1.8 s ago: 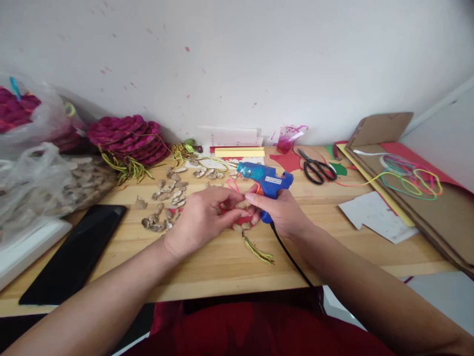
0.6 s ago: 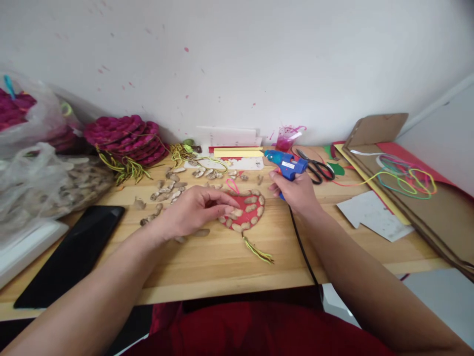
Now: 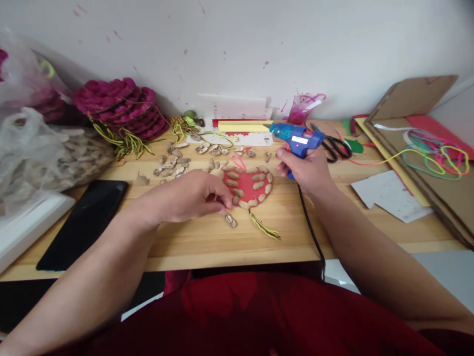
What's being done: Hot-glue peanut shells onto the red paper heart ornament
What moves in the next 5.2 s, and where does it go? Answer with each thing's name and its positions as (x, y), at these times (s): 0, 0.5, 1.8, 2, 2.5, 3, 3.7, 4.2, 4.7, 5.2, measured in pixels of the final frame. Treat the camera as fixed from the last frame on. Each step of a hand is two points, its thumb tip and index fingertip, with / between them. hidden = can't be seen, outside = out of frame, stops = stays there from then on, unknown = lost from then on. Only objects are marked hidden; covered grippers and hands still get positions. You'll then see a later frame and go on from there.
blue hot glue gun: (298, 139) (297, 139) (298, 138) (298, 139) (296, 140) (288, 143) stops
tan peanut shell: (231, 221) (235, 218) (239, 223) (241, 223) (241, 223) (255, 194) stops
left hand: (228, 208)/(235, 212) (230, 215)/(235, 224) (238, 216)/(230, 219) (236, 213)/(241, 220) (239, 216)/(241, 223) (246, 194)/(244, 196) (248, 192)/(245, 194) (250, 192)/(252, 194) (251, 193)/(253, 195) (245, 181)/(247, 180)
right hand: (276, 150)/(281, 152) (275, 151)/(280, 153) (275, 150)/(281, 153) (274, 150)/(281, 153) (275, 152)/(279, 155) (269, 154)/(274, 155) (269, 154)/(271, 158) stops

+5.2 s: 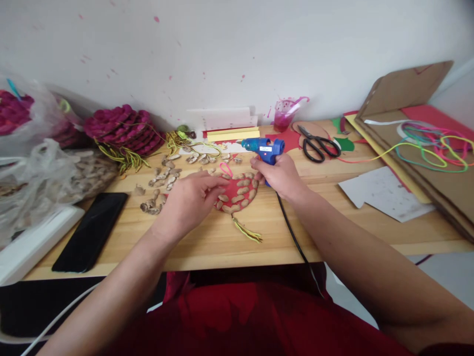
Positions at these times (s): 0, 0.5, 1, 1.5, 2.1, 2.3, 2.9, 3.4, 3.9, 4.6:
tan peanut shell: (238, 199) (238, 199) (235, 199) (202, 178) (168, 155) (169, 156) hidden hidden hidden hidden
tan peanut shell: hidden hidden hidden hidden hidden hidden (158, 175) (155, 167) (174, 170) (198, 217)
left hand: (224, 187)/(228, 186) (224, 187)/(222, 197) (230, 197)/(232, 199) (220, 192)/(222, 194) (163, 154)/(167, 160) (160, 156)/(167, 155) (154, 178)/(162, 174) (153, 170)/(156, 167) (176, 172)/(175, 172) (190, 224)/(196, 219)

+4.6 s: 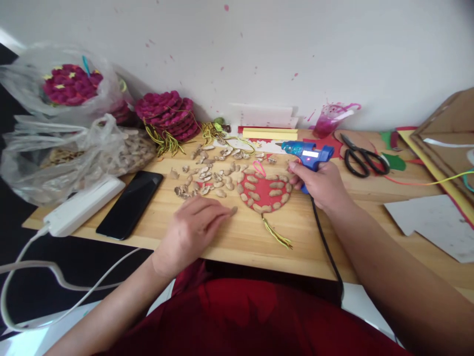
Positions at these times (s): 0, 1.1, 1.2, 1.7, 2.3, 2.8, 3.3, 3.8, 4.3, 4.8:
tan peanut shell: (233, 211) (232, 207) (231, 207) (232, 207) (270, 200) stops
left hand: (223, 216)/(229, 213) (229, 208)/(228, 204) (227, 205)/(225, 200) (228, 207)/(226, 208) (262, 199)/(260, 200) (265, 197)/(263, 201) (257, 186)/(256, 190) (265, 197)/(266, 199) (254, 182)/(253, 188) (257, 184)/(259, 185)

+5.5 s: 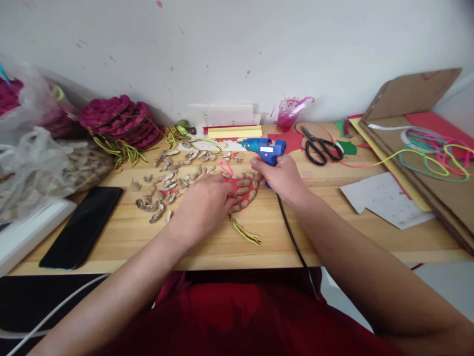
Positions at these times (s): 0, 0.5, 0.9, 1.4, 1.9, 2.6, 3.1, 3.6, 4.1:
blue hot glue gun: (266, 149) (269, 147) (270, 143) (259, 159) stops
tan peanut shell: (236, 200) (238, 199) (209, 166) (197, 163) stops
left hand: (233, 197)/(232, 200) (235, 197)/(237, 200) (210, 169)/(209, 173) (197, 166)/(200, 172) stops
right hand: (249, 159)/(254, 165) (250, 156)/(256, 161) (264, 145)/(254, 167) (250, 168)/(246, 190) (247, 170)/(249, 190) stops

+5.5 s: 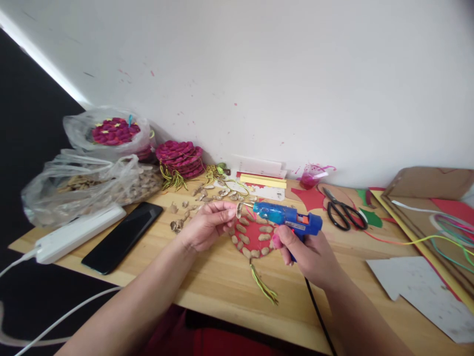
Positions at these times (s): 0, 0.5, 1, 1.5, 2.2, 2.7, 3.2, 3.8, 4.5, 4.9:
blue hot glue gun: (289, 219) (285, 223) (282, 224) (281, 224) (282, 224) (282, 223) (297, 204) (286, 206) stops
tan peanut shell: (239, 211) (234, 204) (234, 204) (234, 204) (234, 204) (234, 204) (256, 234) (259, 243) stops
left hand: (238, 212)/(235, 212) (233, 206)/(228, 210) (234, 206)/(230, 209) (234, 207)/(230, 209) (233, 207)/(229, 209) (233, 207)/(228, 210) (255, 234)/(253, 232) (253, 240)/(255, 245) stops
right hand: (276, 224)/(276, 242) (274, 231)/(275, 247) (270, 232)/(274, 248) (269, 232)/(273, 247) (270, 232)/(273, 247) (270, 232)/(273, 245) (282, 204)/(280, 216) (273, 212)/(274, 218) (272, 212)/(274, 223) (271, 213)/(274, 226)

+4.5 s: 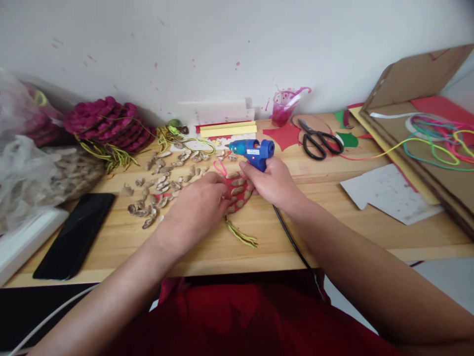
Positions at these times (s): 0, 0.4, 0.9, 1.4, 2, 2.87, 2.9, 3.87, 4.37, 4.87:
left hand: (226, 198)/(231, 202) (226, 198)/(229, 203) (226, 195)/(230, 200) (222, 196)/(231, 201) (226, 198)/(231, 204) (217, 211)/(237, 201) (217, 211)/(238, 201) (205, 193)/(218, 185) (215, 194)/(218, 199) (211, 179)/(210, 179)

